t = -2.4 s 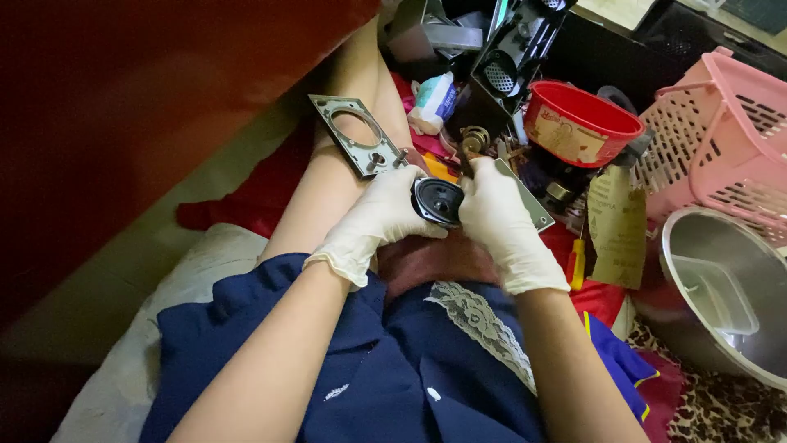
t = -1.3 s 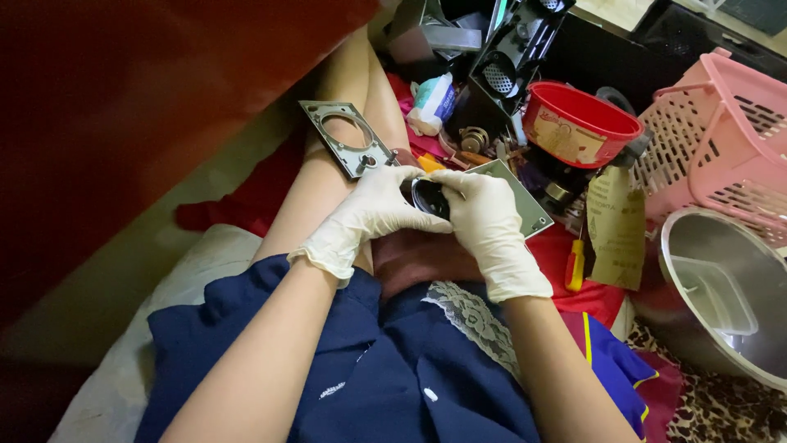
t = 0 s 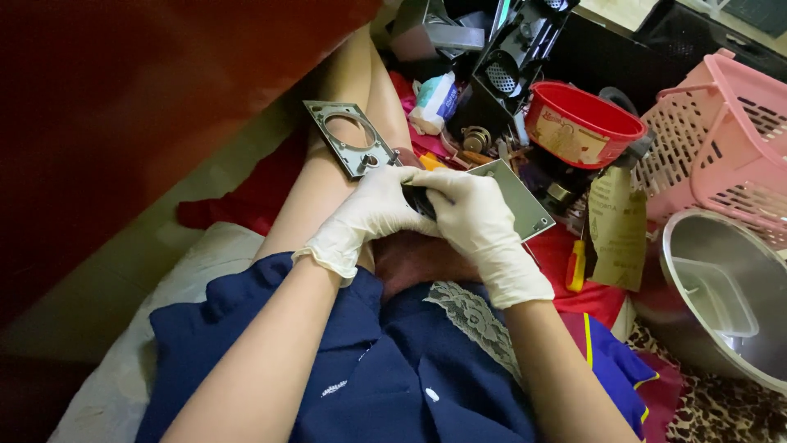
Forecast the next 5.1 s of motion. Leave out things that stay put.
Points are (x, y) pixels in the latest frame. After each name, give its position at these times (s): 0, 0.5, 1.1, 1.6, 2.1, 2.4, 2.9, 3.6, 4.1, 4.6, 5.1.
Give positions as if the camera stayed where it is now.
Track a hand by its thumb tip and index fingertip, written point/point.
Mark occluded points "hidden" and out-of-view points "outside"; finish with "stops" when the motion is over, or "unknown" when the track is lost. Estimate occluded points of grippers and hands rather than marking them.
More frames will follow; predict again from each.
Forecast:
small round speaker driver: (421, 201) (429, 207) (427, 201) (435, 201) (440, 202) (443, 203) (432, 201) (446, 209) (447, 205) (437, 202) (445, 206)
small piece of sandpaper: hidden (431, 191) (425, 193) (446, 202) (469, 207) (483, 209) (431, 192) (465, 198) (472, 204) (431, 176) (468, 166)
left hand: (444, 232)/(436, 189) (448, 250)/(441, 193) (449, 236)/(437, 190) (454, 237)/(437, 194) (451, 225)/(437, 192) (451, 226)/(437, 193) (451, 232)/(438, 190) (453, 238)/(441, 197) (453, 232)/(442, 195) (457, 234)/(451, 183) (453, 235)/(441, 196)
right hand: (431, 197)/(411, 180) (443, 217)/(420, 209) (455, 206)/(420, 204) (473, 211)/(437, 203) (492, 217)/(465, 207) (506, 214)/(480, 206) (451, 204)/(427, 194) (485, 217)/(472, 197) (477, 230)/(469, 207) (447, 194)/(439, 174) (476, 187)/(482, 168)

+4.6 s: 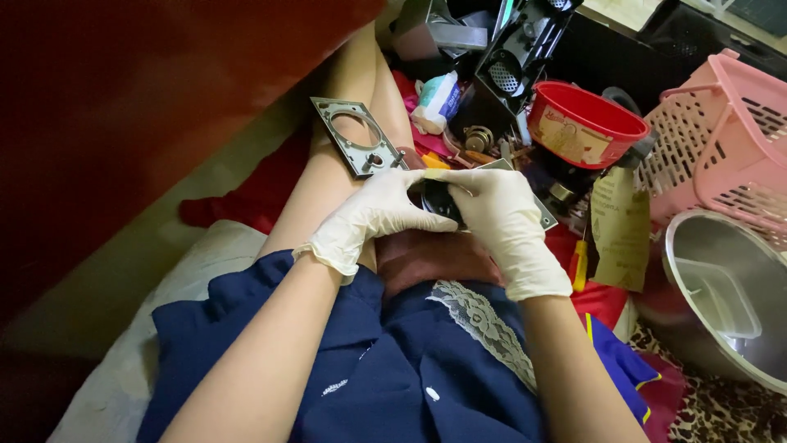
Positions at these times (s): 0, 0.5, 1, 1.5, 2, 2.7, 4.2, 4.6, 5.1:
small piece of sandpaper: (434, 175) (472, 164) (439, 169) (457, 181) (434, 174) (438, 172) (443, 171) (448, 169) (438, 170)
left hand: (461, 232)/(455, 181) (457, 233)/(444, 194) (454, 232)/(440, 196) (459, 235)/(444, 189) (459, 232)/(447, 194) (457, 231)/(444, 190) (462, 234)/(445, 189) (463, 234)/(445, 185) (455, 236)/(443, 193)
right hand: (451, 192)/(442, 172) (479, 185)/(485, 167) (450, 191)/(452, 169) (455, 195)/(450, 178) (440, 185)/(436, 170) (438, 186)/(439, 172) (446, 182)/(450, 172) (452, 184)/(456, 169) (439, 184)/(440, 170)

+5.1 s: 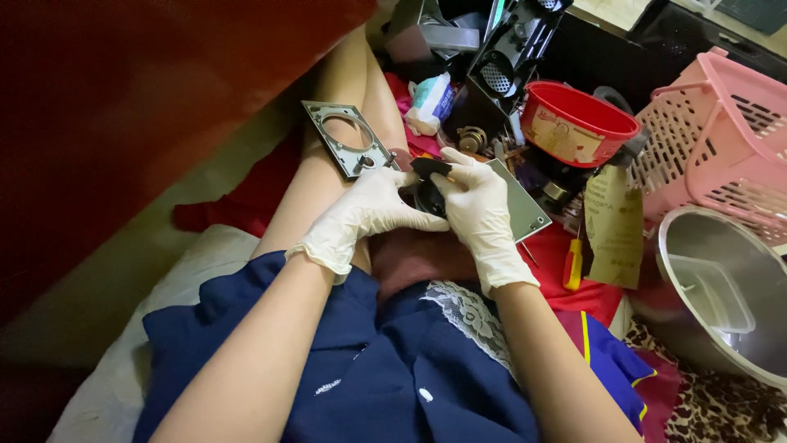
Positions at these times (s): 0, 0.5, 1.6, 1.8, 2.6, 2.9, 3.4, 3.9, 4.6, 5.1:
small round speaker driver: (430, 198) (439, 207) (437, 204) (439, 199) (435, 203) (434, 202) (425, 207) (431, 205) (433, 174) (446, 175)
small piece of sandpaper: (430, 167) (465, 148) (542, 181) (517, 183) (529, 225) (514, 232) hidden hidden hidden hidden
gray open speaker housing box: (516, 206) (516, 206) (516, 206) (516, 206) (516, 219) (517, 226) (533, 230) stops
left hand: (449, 233)/(436, 191) (442, 236)/(436, 175) (431, 227)/(428, 193) (438, 224)/(432, 183) (431, 221)/(424, 183) (432, 226)/(425, 188) (435, 238)/(418, 195) (438, 238)/(422, 182) (435, 211)/(414, 138) (364, 200)/(358, 145)
right hand: (432, 182)/(433, 168) (461, 167)/(463, 153) (550, 202)/(543, 198) (510, 196)/(512, 192) (537, 238)/(542, 231) (527, 247)/(535, 238) (437, 196)/(435, 188) (475, 151)/(451, 166) (432, 158)/(409, 161) (450, 168)/(413, 155)

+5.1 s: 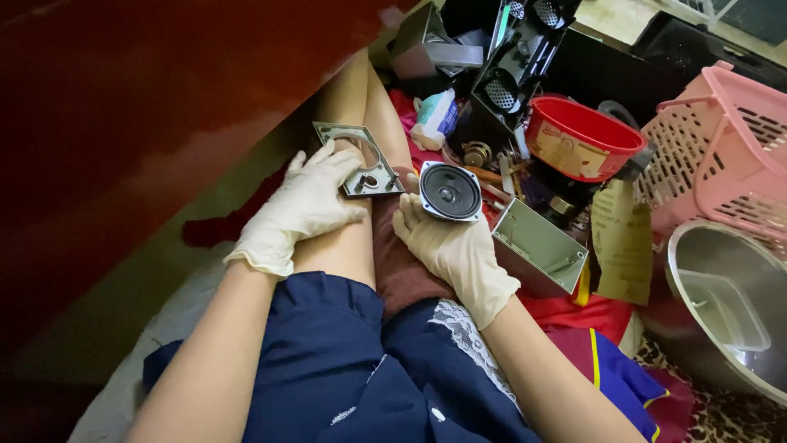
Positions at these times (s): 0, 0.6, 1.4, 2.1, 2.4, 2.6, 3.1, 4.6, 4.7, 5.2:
small round speaker driver: (450, 192) (540, 168) (458, 173) (387, 217) (385, 216) (388, 213) stops
gray speaker faceplate with round hole: (359, 160) (346, 183) (405, 226) (394, 233) (389, 230) (387, 224) (385, 220) (387, 222) stops
left hand: (370, 218)/(364, 163) (440, 245)/(426, 184) (391, 272)/(366, 171) (377, 276)/(357, 194) (378, 272)/(353, 191) (381, 270)/(352, 184) (381, 268)/(356, 178) (382, 267)/(356, 182) (381, 268)/(355, 184) (391, 236)/(360, 156)
right hand: (454, 184)/(417, 173) (555, 161)/(501, 143) (476, 123)/(462, 151) (371, 234)/(392, 195) (372, 245)/(383, 181) (374, 239)/(387, 185) (373, 233)/(386, 175) (374, 238)/(387, 181) (375, 238)/(390, 179) (425, 261)/(435, 177)

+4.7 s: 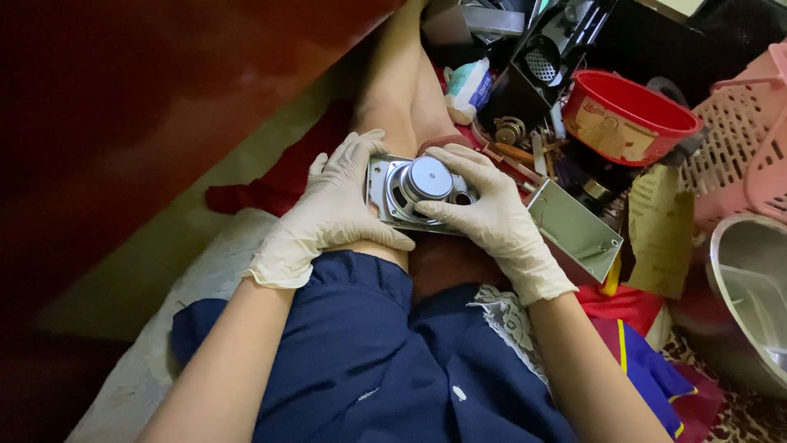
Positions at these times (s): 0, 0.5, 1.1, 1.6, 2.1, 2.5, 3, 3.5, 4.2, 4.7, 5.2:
small round speaker driver: (422, 188) (418, 184) (422, 186) (421, 185) (417, 185) (415, 180) (414, 205) (419, 198) (420, 199) (419, 202) (418, 187)
left hand: (411, 246)/(387, 156) (424, 214)/(396, 124) (442, 202)/(429, 154) (438, 200)/(427, 155) (433, 200)/(421, 156) (429, 194)/(417, 153) (450, 140)/(421, 108) (475, 140)/(438, 143) (460, 142)/(427, 138) (453, 145)/(427, 150) (444, 142)/(422, 138)
right hand: (410, 214)/(429, 151) (458, 242)/(473, 152) (454, 240)/(466, 160) (455, 240)/(467, 160) (451, 239)/(461, 161) (448, 237)/(457, 162) (445, 241)/(454, 168) (442, 241)/(454, 166) (445, 242)/(458, 164) (442, 243)/(458, 165) (461, 200)/(494, 149)

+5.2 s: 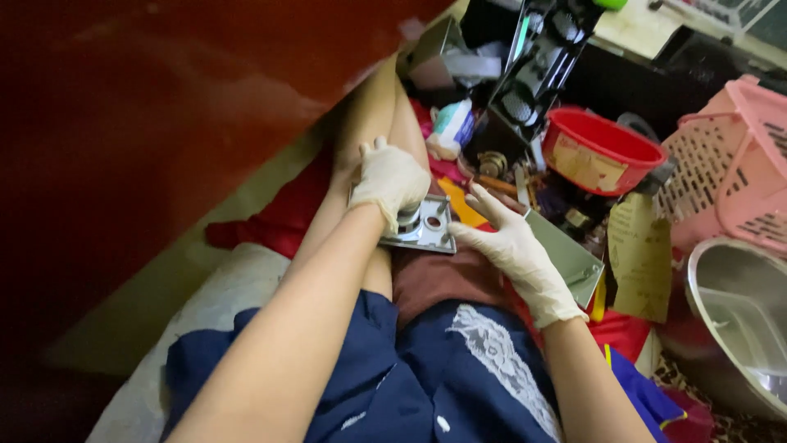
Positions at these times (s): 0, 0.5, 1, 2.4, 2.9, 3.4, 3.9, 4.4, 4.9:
red plastic tub of screws: (601, 151) (604, 157) (597, 161) (457, 129) (439, 134) (435, 133) (428, 126) (427, 128) (426, 134)
left hand: (430, 177)/(409, 173) (429, 186)/(411, 180) (423, 158)/(417, 166) (391, 111)/(383, 119) (372, 121)/(370, 118) (372, 126)/(366, 120) (360, 133)/(358, 127) (358, 127)/(357, 120) (371, 131)/(364, 119)
right hand: (446, 230)/(475, 182) (587, 177)/(633, 150) (595, 162)/(606, 173) (499, 168)/(502, 171) (482, 177)/(482, 176) (479, 181)/(488, 157) (491, 176)/(511, 155) (461, 157)/(453, 143) (432, 155)/(418, 148)

